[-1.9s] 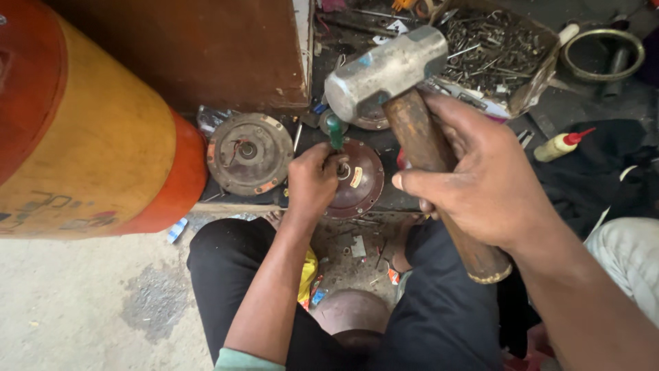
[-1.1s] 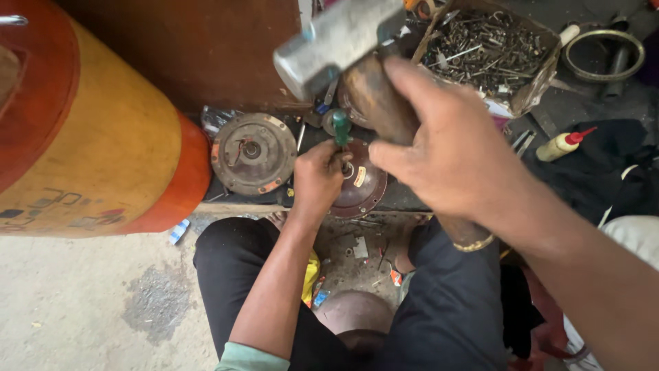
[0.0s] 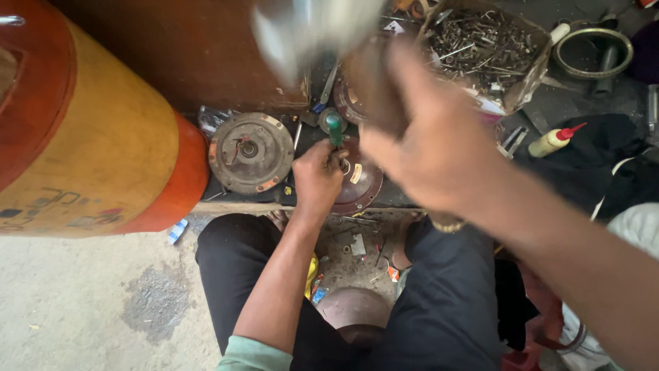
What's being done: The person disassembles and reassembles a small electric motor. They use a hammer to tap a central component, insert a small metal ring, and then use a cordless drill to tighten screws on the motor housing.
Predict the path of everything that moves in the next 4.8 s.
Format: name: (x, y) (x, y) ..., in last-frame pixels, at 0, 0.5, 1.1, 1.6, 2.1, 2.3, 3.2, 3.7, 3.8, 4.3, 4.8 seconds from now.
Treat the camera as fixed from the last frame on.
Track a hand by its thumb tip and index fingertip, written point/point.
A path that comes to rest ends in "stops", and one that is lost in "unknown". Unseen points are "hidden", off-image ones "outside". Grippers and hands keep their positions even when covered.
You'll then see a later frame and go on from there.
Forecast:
wooden-handled hammer: (373, 93) (393, 78) (383, 62) (385, 93) (409, 68) (383, 137) (403, 258) (401, 254) (401, 255) (392, 257) (407, 196)
green-handled screwdriver: (337, 140) (334, 142) (332, 143) (335, 142) (340, 141) (340, 142) (313, 134) (320, 139) (321, 141) (321, 161) (329, 155)
left hand: (335, 153)/(337, 147) (334, 154)/(336, 146) (333, 155)/(333, 149) (337, 154)/(335, 151) (339, 154)/(338, 149) (337, 156)/(338, 147) (333, 150)/(327, 144) (336, 152)/(330, 146) (335, 155)/(329, 148) (324, 163)/(333, 153) (327, 165)/(336, 150)
right hand: (349, 128)/(373, 48) (387, 143)/(397, 45) (378, 125)/(387, 38) (397, 144)/(400, 65) (404, 130)/(418, 55) (359, 158)/(370, 85) (389, 268)/(394, 249) (387, 264)/(391, 244) (385, 264)/(389, 244) (379, 266)/(382, 240) (385, 219)/(396, 172)

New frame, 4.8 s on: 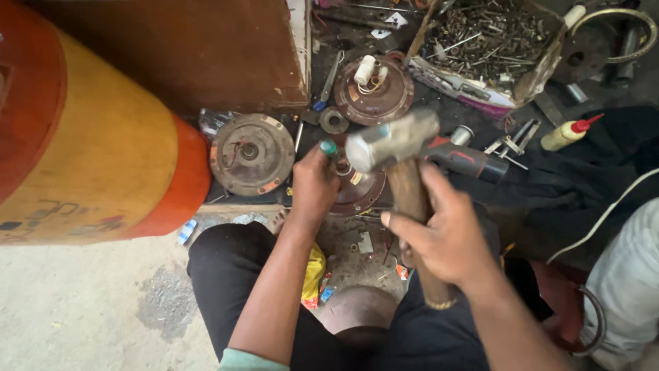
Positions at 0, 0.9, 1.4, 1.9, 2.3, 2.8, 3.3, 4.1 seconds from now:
wooden-handled hammer: (410, 196) (439, 191) (475, 166) (435, 93) stops
green-handled screwdriver: (332, 155) (327, 147) (315, 116) (433, 125) (399, 139) stops
left hand: (329, 165)/(338, 149) (338, 162)/(337, 152) (322, 142)/(322, 133) (345, 155)/(340, 124) (344, 168)/(341, 161) (345, 172)/(340, 171) (342, 190)/(341, 182) (335, 173)/(337, 165)
right hand: (388, 220)/(399, 171) (417, 204)/(429, 164) (483, 154)/(493, 145) (423, 127)/(434, 110) (372, 191)/(375, 169) (348, 192)/(352, 169) stops

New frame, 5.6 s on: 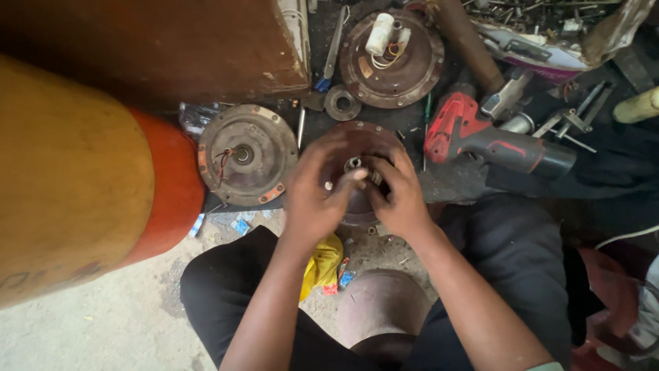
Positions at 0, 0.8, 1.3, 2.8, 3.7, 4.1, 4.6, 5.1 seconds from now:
left hand: (357, 174)/(343, 152) (358, 182)/(363, 170) (362, 192)/(364, 185) (358, 218)/(324, 143) (366, 208)/(327, 142) (364, 136)/(373, 130) (389, 159)/(377, 128) (371, 181)/(343, 134)
right hand: (367, 185)/(364, 159) (371, 185)/(365, 157) (372, 184)/(366, 156) (373, 183)/(354, 159) (439, 163)/(441, 176) (401, 181)/(395, 179) (400, 177)/(392, 179) (402, 174)/(395, 175)

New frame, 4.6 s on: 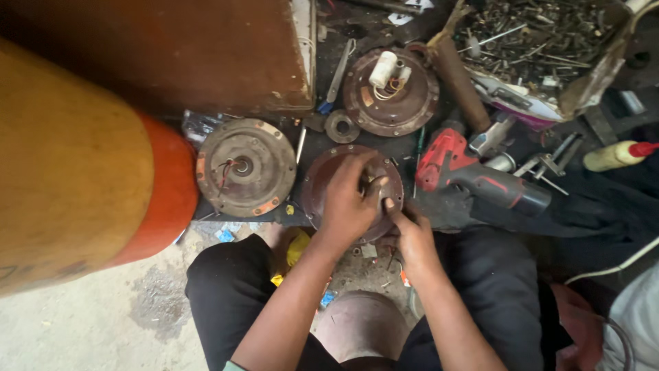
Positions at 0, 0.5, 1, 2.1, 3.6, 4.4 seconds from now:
maroon fan motor with sticker: (353, 194) (354, 193) (354, 195) (367, 301) (383, 287) (366, 224)
left hand: (382, 183)/(373, 153) (363, 203)/(339, 155) (374, 168)/(382, 166) (388, 221)/(408, 252) (370, 224)/(404, 257) (330, 180)/(364, 200)
right hand: (390, 202)/(382, 203) (392, 198)/(385, 199) (394, 197)/(387, 198) (366, 275)/(336, 248) (351, 284)/(339, 249) (414, 206)/(378, 197)

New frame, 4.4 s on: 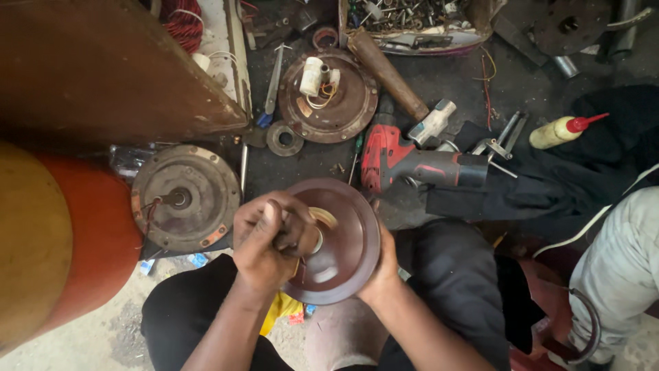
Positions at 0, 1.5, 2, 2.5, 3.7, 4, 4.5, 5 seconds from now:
maroon fan motor with sticker: (317, 241) (320, 217) (322, 217) (323, 218) (307, 219) stops
ring bracket with capacitor and wires: hidden hidden hidden hidden (284, 188) (285, 196) (280, 229) (352, 231)
left hand: (263, 207)/(307, 219) (323, 225)/(323, 206) (334, 228)/(330, 201) (336, 226)/(330, 205) (285, 206)/(261, 174) (275, 208)/(275, 187) (269, 252)/(266, 227) (334, 266)/(309, 233)
right hand: (373, 208)/(337, 204) (371, 198)/(373, 193) (274, 55)/(265, 33) (271, 48)/(266, 34) (317, 191)/(316, 183) (313, 187)/(319, 172) (338, 220)/(336, 193) (360, 238)/(356, 210)

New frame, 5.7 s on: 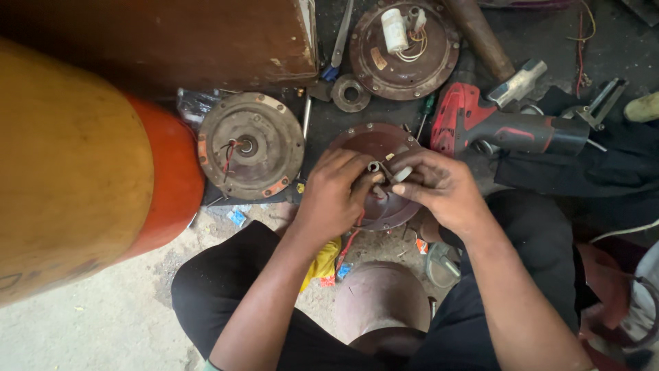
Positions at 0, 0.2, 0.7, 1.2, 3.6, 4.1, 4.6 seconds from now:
ring bracket with capacitor and wires: (385, 183) (379, 184) (377, 181) (375, 182) (372, 187) stops
left hand: (373, 175)/(372, 159) (364, 178)/(372, 157) (359, 176)/(379, 161) (346, 174)/(345, 147) (377, 208)/(375, 173) stops

